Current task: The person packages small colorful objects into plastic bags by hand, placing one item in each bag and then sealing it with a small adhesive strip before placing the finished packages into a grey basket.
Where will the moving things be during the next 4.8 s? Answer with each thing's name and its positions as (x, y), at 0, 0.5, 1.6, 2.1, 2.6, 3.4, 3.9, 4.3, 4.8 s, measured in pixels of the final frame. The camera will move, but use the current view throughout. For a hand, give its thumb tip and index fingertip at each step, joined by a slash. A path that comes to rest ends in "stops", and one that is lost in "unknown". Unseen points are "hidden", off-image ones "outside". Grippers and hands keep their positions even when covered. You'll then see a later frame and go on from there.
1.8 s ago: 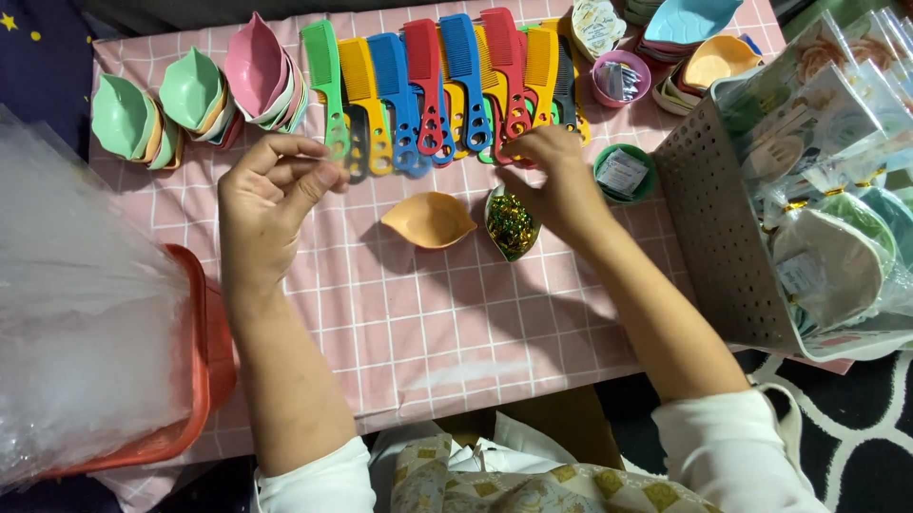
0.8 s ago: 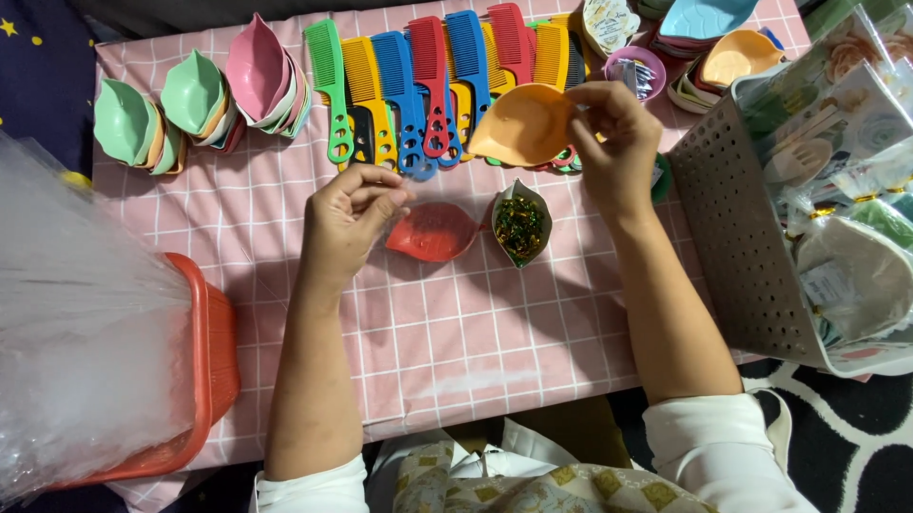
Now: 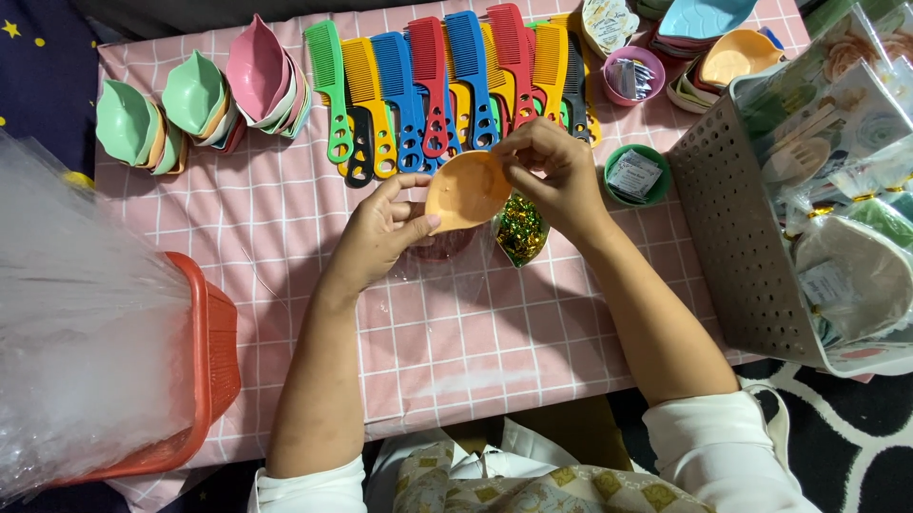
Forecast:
orange leaf-shaped dish: (468, 191) (462, 209) (464, 208) (472, 212) (463, 201) (464, 223) (453, 225) (453, 237) (462, 242)
small clear plastic bag: (425, 254) (444, 260) (447, 260) (455, 266) (458, 265) (464, 261) (458, 253) (458, 249) (462, 243)
small white printed label: (633, 172) (633, 172) (643, 140) (508, 170) (471, 191) (468, 208) (456, 215) (458, 228) (466, 232)
left hand: (440, 219)/(433, 182) (444, 211)/(447, 188) (447, 215)/(451, 189) (455, 216)/(456, 192) (454, 201)/(454, 184) (451, 201)/(453, 190) (438, 191)/(442, 179) stops
right hand: (504, 159)/(495, 148) (510, 154)/(505, 144) (655, 128)/(650, 130) (531, 165)/(523, 152) (487, 183)/(492, 170) (493, 182)/(482, 181) (488, 196)/(475, 179) (494, 190)/(477, 191) (494, 200)/(497, 187)

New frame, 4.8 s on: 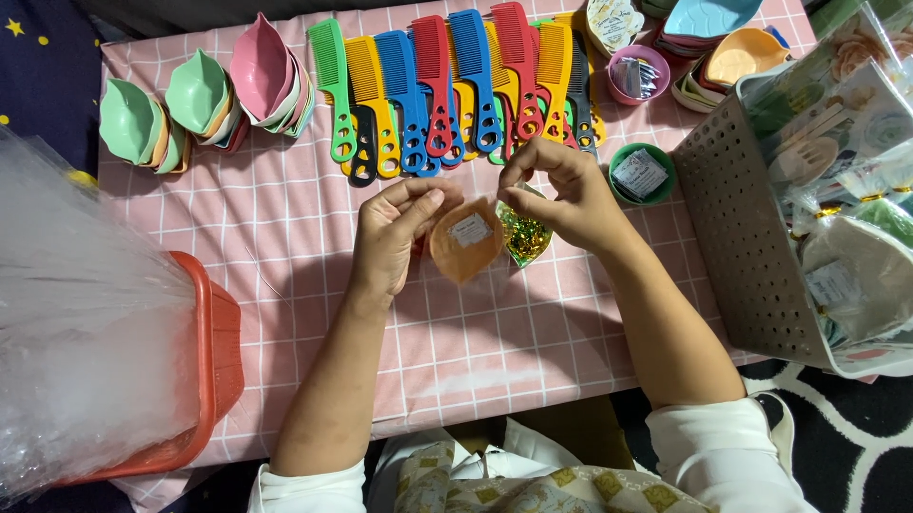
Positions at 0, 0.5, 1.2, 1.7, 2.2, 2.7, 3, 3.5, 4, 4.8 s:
orange leaf-shaped dish: (466, 241) (453, 230) (492, 229) (475, 232) (468, 245) (461, 247) (468, 247) (473, 246) (479, 254) (487, 252)
small clear plastic bag: (465, 242) (458, 228) (483, 222) (472, 225) (461, 237) (460, 240) (463, 240) (469, 238) (475, 244) (484, 248)
small white printed label: (469, 231) (452, 218) (494, 217) (478, 219) (471, 245) (463, 250) (472, 249) (477, 249) (482, 257) (489, 253)
left hand: (442, 192)/(448, 180) (405, 182)/(416, 169) (432, 189)/(440, 184) (423, 189)/(425, 186) (428, 183)/(428, 173) (405, 183)/(412, 184) (427, 187)/(432, 186) (436, 192)/(438, 187) (445, 201)/(442, 199) (467, 217)/(460, 214)
right hand: (497, 199)/(500, 186) (508, 162)/(500, 165) (521, 159)/(514, 164) (512, 166)/(507, 174) (489, 181)/(497, 182) (478, 189)/(485, 193) (486, 182)/(493, 186) (483, 194)/(492, 166) (464, 208)/(468, 200) (474, 204)/(473, 184)

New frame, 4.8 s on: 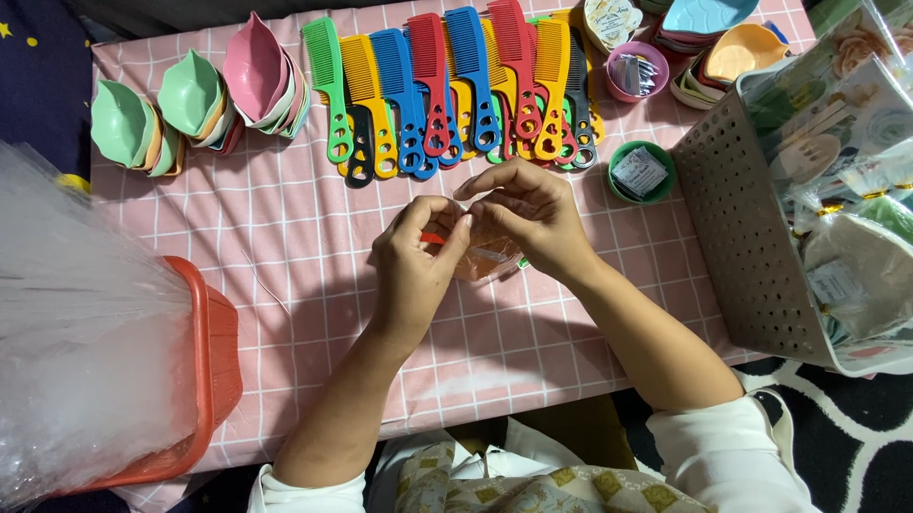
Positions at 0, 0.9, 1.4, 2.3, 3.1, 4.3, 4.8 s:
left hand: (465, 218)/(458, 215) (448, 211)/(449, 219) (457, 217)/(455, 215) (464, 220)/(463, 223) (455, 222)/(454, 224) (455, 215)/(454, 217) (450, 211)/(452, 216)
right hand: (471, 206)/(470, 185) (458, 206)/(450, 206) (475, 201)/(453, 208) (476, 209)/(471, 223) (468, 215)/(464, 212) stops

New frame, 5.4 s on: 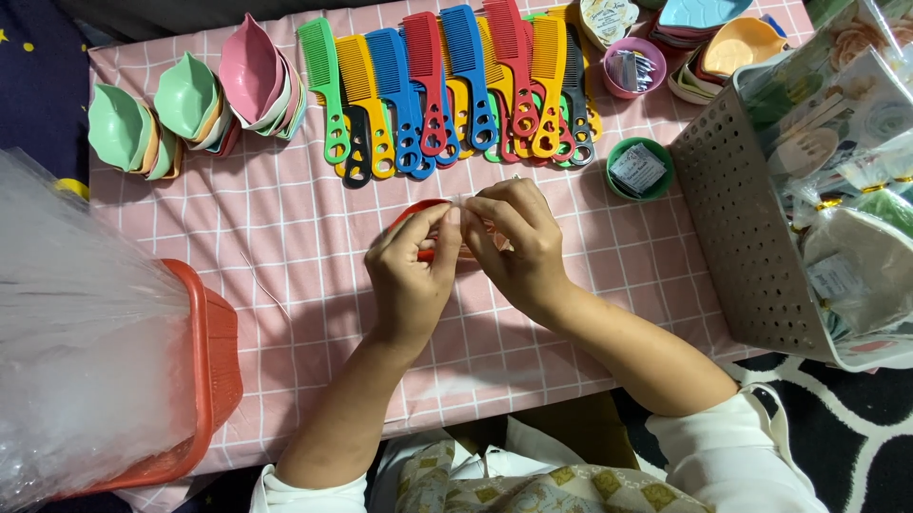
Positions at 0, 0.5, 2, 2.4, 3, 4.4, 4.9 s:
orange leaf-shaped dish: (469, 249) (470, 254) (429, 252) (429, 249) (442, 259) (451, 268) (450, 267)
small clear plastic bag: (466, 245) (470, 252) (433, 254) (428, 249) (442, 255) (451, 262) (450, 261)
small white printed label: hidden hidden (440, 268) (441, 267) (448, 277) (453, 286) (453, 285)
left hand: (456, 214)/(457, 212) (451, 213)/(462, 187) (403, 182)/(422, 185) (406, 182)/(425, 181) (430, 189)/(447, 194) (448, 200)/(464, 204) (449, 199)/(465, 206)
right hand: (470, 210)/(464, 208) (467, 213)/(470, 215) (521, 214)/(500, 212) (533, 212)/(536, 205) (529, 213)/(532, 207) (536, 226)/(536, 218) (533, 227)/(534, 219)

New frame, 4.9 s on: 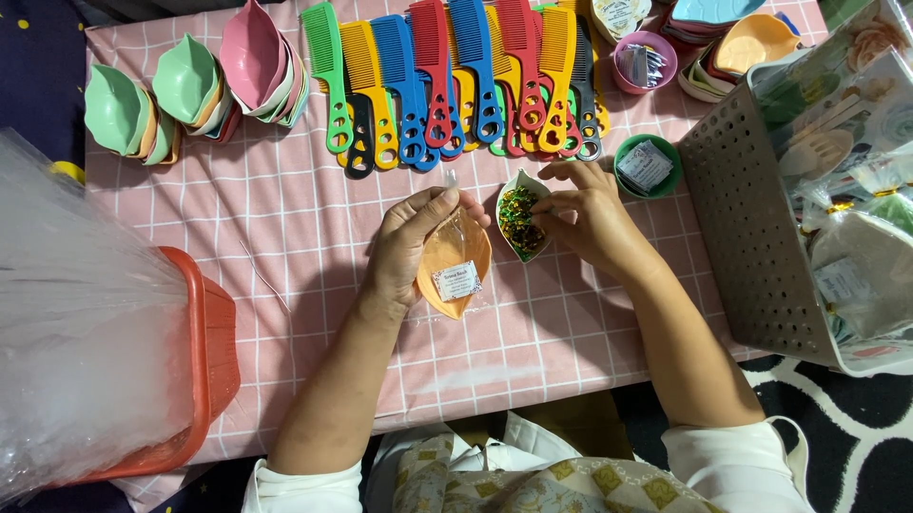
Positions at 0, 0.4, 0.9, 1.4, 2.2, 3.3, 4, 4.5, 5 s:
orange leaf-shaped dish: (454, 262) (454, 263) (456, 263) (456, 264) (458, 267) (473, 258) (459, 250) (471, 259) (477, 266)
small clear plastic bag: (454, 256) (454, 257) (456, 257) (456, 258) (458, 262) (471, 261) (464, 248) (474, 258) (480, 266)
gold twist tie: hidden hidden hidden hidden (545, 212) (500, 213) (500, 226) (496, 242) (491, 238)
left hand: (454, 193)/(470, 200) (458, 194)/(474, 201) (459, 194)/(475, 201) (459, 196)/(476, 202) (462, 199)/(477, 207) (495, 225)/(500, 231) (494, 226)/(495, 239) (487, 222)/(496, 228) (490, 219)/(496, 236)
right hand: (537, 224)/(538, 215) (544, 222)/(547, 215) (543, 227)/(551, 220) (543, 226)/(542, 220) (546, 223)/(543, 202) (512, 206)/(505, 205) (505, 224)/(508, 216) (497, 255)/(500, 260) (487, 252)/(498, 257)

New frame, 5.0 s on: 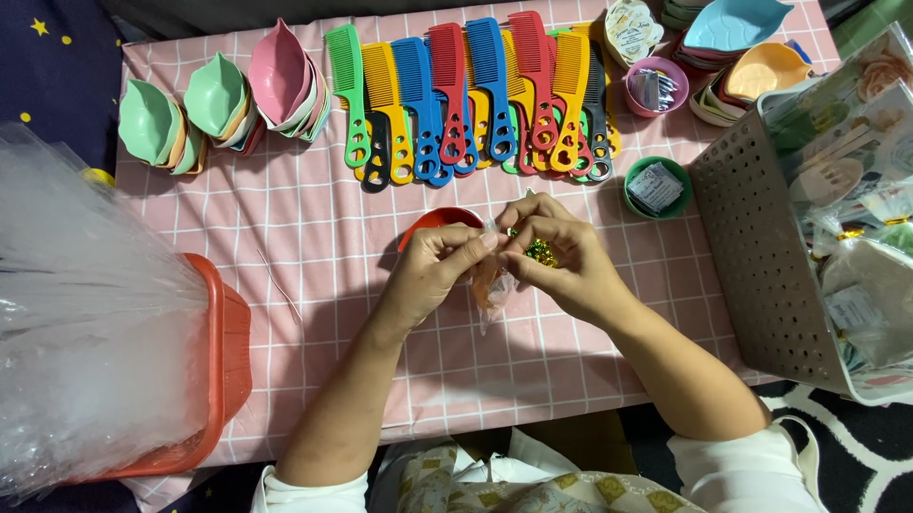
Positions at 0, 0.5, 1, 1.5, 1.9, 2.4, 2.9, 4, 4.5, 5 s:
orange leaf-shaped dish: (486, 281) (485, 277) (488, 262) (508, 268) (519, 276) (522, 291) (513, 272) (517, 300) (516, 290) (631, 314)
small clear plastic bag: (489, 281) (487, 284) (488, 266) (508, 270) (519, 278) (525, 291) (514, 275) (515, 301) (514, 286) (630, 309)
small white printed label: hidden hidden hidden hidden hidden hidden hidden (533, 313) (532, 303) (646, 333)
gold twist tie: (501, 254) (495, 243) (488, 240) (510, 254) (522, 261) (523, 262) (524, 259) (492, 252) (500, 253) (615, 263)
left hand: (500, 235)/(505, 252) (492, 241)/(498, 235) (469, 236)/(482, 228) (493, 253)/(511, 251) (506, 259)/(526, 253) (527, 270)/(529, 252) (520, 269)/(522, 267) (484, 231)/(474, 229) (490, 239)/(489, 221) (466, 233)/(458, 211)
right hand: (496, 268)/(507, 273) (490, 247)/(496, 253) (495, 240)/(491, 242) (515, 246)/(514, 245) (524, 254)/(513, 248) (521, 249)/(515, 256) (527, 247)/(521, 252) (497, 261)/(494, 260) (501, 252)/(505, 254) (622, 263)/(624, 265)

